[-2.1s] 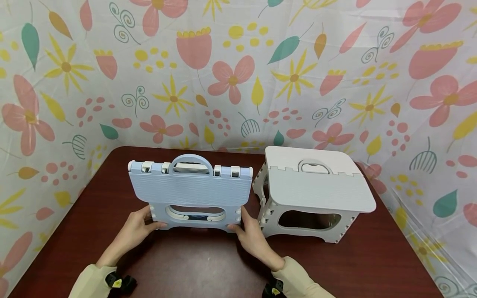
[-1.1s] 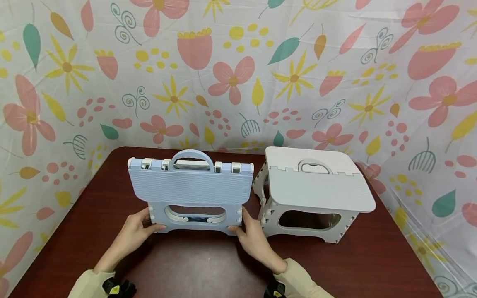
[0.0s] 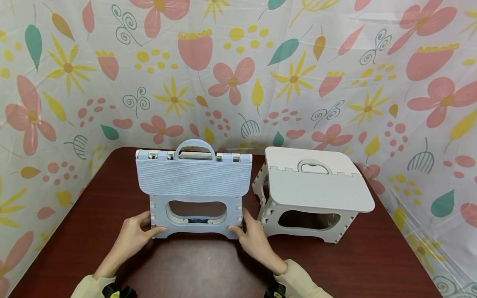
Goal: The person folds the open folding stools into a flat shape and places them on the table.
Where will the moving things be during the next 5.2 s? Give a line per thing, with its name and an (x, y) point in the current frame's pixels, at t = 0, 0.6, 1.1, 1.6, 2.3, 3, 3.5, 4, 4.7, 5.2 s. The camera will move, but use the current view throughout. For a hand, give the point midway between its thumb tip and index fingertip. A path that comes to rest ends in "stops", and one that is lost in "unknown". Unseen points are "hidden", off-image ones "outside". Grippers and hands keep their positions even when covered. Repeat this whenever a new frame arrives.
right hand: (239, 217) (240, 218) (239, 220) (240, 225) (240, 227) stops

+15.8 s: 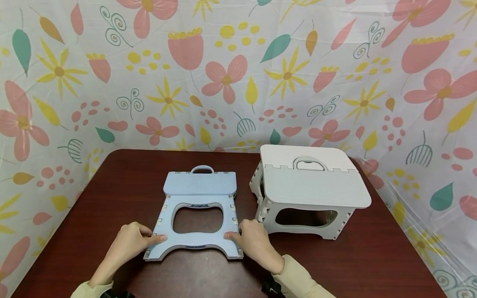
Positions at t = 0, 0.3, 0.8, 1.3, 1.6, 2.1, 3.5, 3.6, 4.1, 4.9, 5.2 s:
left hand: (167, 241) (166, 242) (167, 242) (168, 240) (168, 238) (165, 225) (182, 219) (184, 219) (189, 224) (197, 225) (198, 226)

